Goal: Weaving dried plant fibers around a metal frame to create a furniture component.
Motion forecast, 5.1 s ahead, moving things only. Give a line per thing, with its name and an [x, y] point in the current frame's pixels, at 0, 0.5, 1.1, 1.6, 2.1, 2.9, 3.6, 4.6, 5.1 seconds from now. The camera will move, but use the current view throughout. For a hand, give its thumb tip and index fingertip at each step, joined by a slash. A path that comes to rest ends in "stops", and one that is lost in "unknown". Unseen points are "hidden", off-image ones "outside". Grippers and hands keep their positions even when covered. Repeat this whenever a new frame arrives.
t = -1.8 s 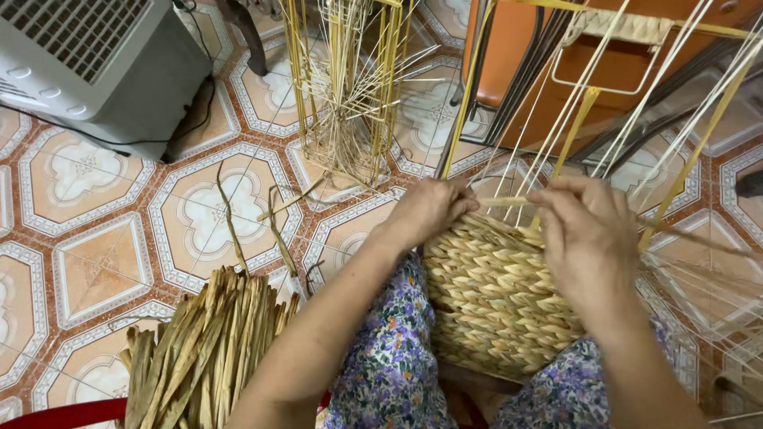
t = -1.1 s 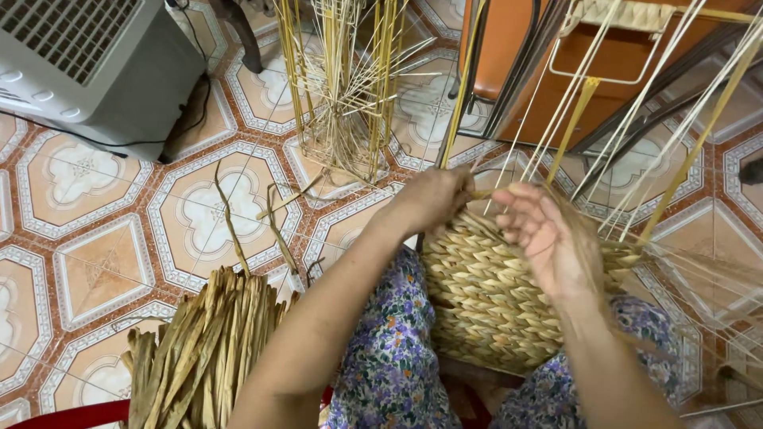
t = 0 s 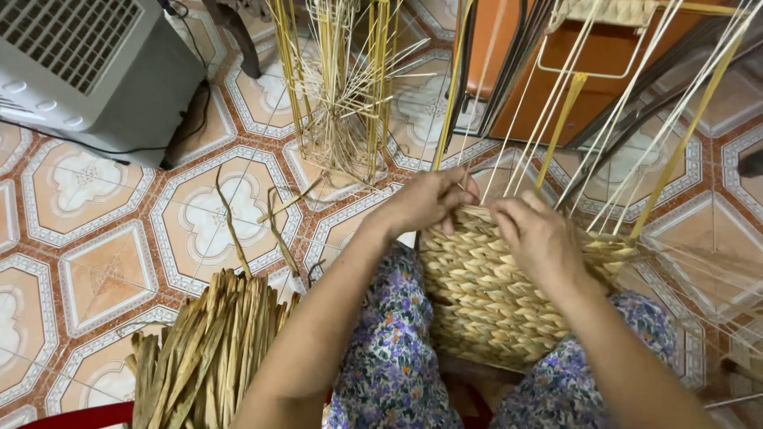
dried plant fiber strand: [513, 217] [542, 211] [525, 228] [520, 225] [500, 255] [589, 155] [537, 232] [543, 222] [583, 203]
left hand: [470, 200]/[473, 198] [476, 203]/[471, 200] [476, 209]/[475, 209] [477, 191]/[474, 167] [483, 201]/[481, 197] [486, 200]/[481, 200] [496, 198]/[495, 202] [515, 225]/[506, 221] [507, 216]/[508, 209]
right hand: [493, 223]/[498, 213] [499, 208]/[493, 196] [562, 215]/[548, 197] [524, 234]/[534, 227] [504, 271]/[502, 254] [555, 195]/[537, 195] [548, 239]/[562, 244] [563, 220]/[565, 214] [548, 178]/[541, 182]

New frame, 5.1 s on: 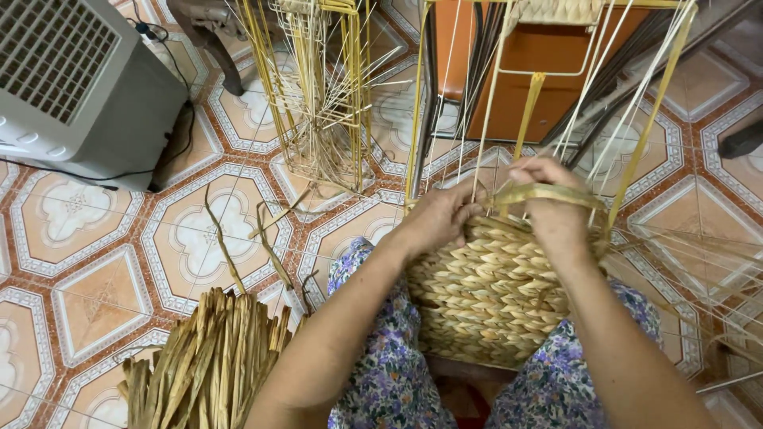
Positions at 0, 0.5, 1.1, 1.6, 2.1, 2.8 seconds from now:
dried plant fiber strand: [551, 192] [530, 221] [521, 236] [562, 183] [480, 190] [471, 182]
left hand: [481, 212]/[482, 204] [483, 208]/[481, 207] [481, 212]/[483, 195] [498, 206]/[488, 209] [492, 191]/[503, 201] [493, 210]/[493, 204]
right hand: [514, 171]/[509, 175] [563, 210]/[555, 193] [530, 252]/[539, 245] [541, 209]/[545, 208] [525, 201]/[522, 181] [512, 197]/[514, 182]

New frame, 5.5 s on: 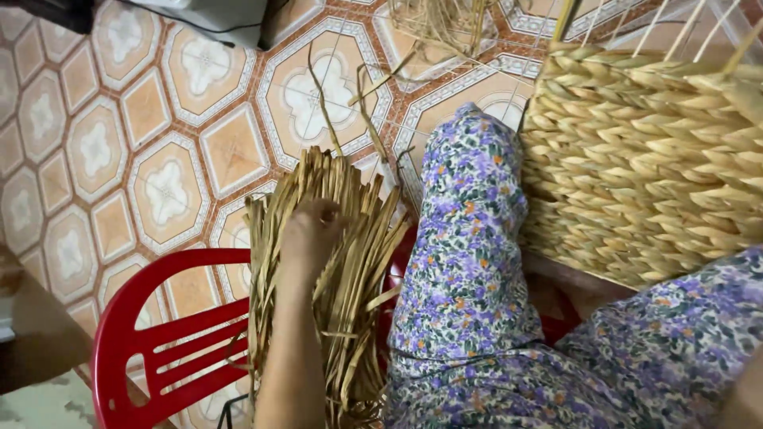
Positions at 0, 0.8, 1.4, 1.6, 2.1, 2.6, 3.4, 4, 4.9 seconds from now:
yellow metal frame with woven fiber panel: [650, 137] [650, 137] [704, 174] [700, 176] [672, 171] [667, 177] [684, 178] [689, 182] [672, 182]
dried plant fiber strand: [709, 89] [709, 89] outside outside [762, 132] hidden hidden hidden hidden
dried plant fiber strand: hidden [636, 200] outside outside outside outside outside outside outside
left hand: [348, 220]/[334, 211] [586, 213]/[588, 245] outside outside outside/[754, 85] outside/[753, 100] outside outside outside

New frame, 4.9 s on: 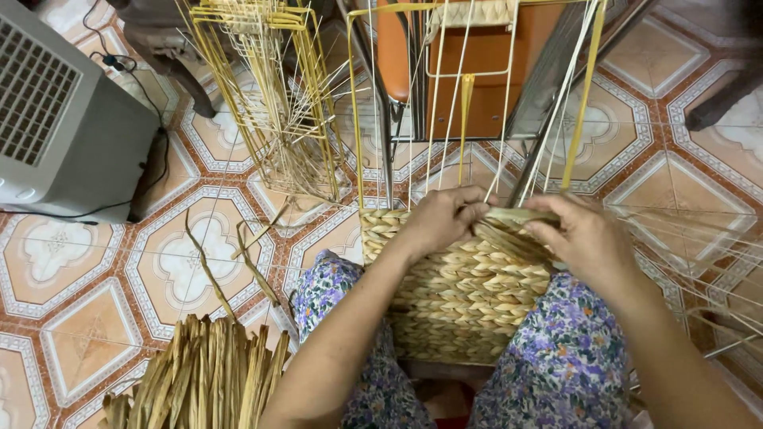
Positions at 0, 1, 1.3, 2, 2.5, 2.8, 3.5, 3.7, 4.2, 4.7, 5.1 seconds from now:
dried plant fiber strand: [522, 216] [545, 175] [567, 174] [552, 214] [568, 219] [568, 215] [534, 216] [515, 218] [518, 252] [540, 193] [557, 185]
left hand: [485, 215]/[489, 212] [483, 206]/[478, 206] [488, 207]/[492, 206] [492, 201]/[489, 198] [498, 205]/[492, 206] [495, 205]/[489, 202] [500, 210]/[509, 202] [494, 202]/[498, 204] [502, 205]/[499, 202] [502, 207]/[493, 208] [508, 205]/[506, 206]
right hand: [531, 226]/[531, 211] [512, 219]/[510, 216] [557, 171]/[544, 174] [568, 238]/[568, 193] [736, 279]/[714, 208] [746, 272]/[731, 230] [532, 236]/[538, 205] [522, 232]/[535, 223] [525, 267]/[534, 261] [535, 214]/[531, 201] [583, 197]/[567, 193]

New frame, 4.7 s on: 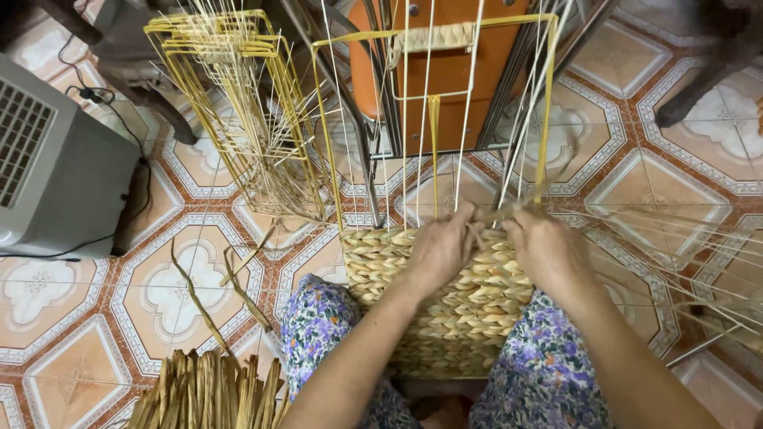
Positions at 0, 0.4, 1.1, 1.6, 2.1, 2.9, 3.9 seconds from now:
dried plant fiber strand: [515, 207] [530, 199] [529, 228] [519, 240] [521, 234] [531, 184] [532, 223]
left hand: [480, 224]/[472, 224] [485, 221]/[484, 222] [478, 211]/[478, 213] [491, 221]/[495, 210] [499, 214]/[495, 214] [498, 223]/[493, 219] [495, 224]/[497, 222]
right hand: [512, 228]/[507, 215] [557, 209]/[541, 206] [545, 235]/[552, 232] [547, 248]/[539, 234] [556, 245]/[543, 231] [514, 214]/[505, 204] [559, 228]/[562, 203]

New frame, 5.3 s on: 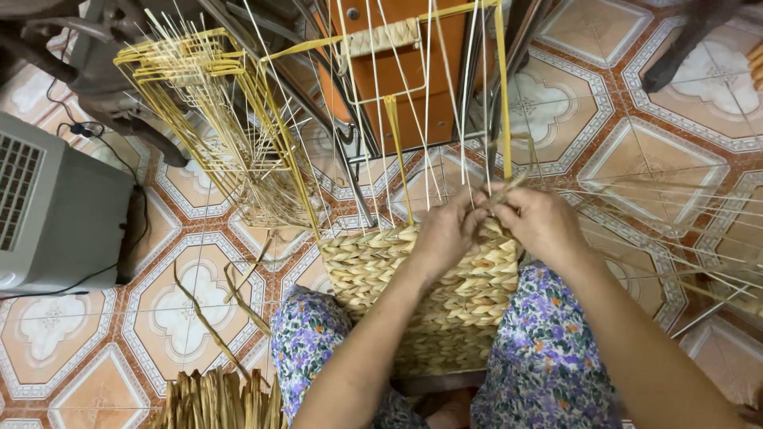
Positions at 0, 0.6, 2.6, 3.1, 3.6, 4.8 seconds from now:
yellow metal frame with woven fiber panel: [424, 284] [426, 281] [421, 267] stops
dried plant fiber strand: [505, 191] [516, 232] hidden hidden hidden hidden
dried plant fiber strand: hidden hidden [215, 394] [583, 232] hidden [614, 215]
left hand: [483, 210]/[484, 211] [491, 213]/[498, 209] [216, 403]/[231, 395] outside/[422, 384] unknown
right hand: [500, 206]/[497, 203] [530, 209]/[526, 186] [554, 230]/[553, 222] [670, 254]/[657, 241] [731, 219]/[719, 208] [504, 208]/[499, 196]

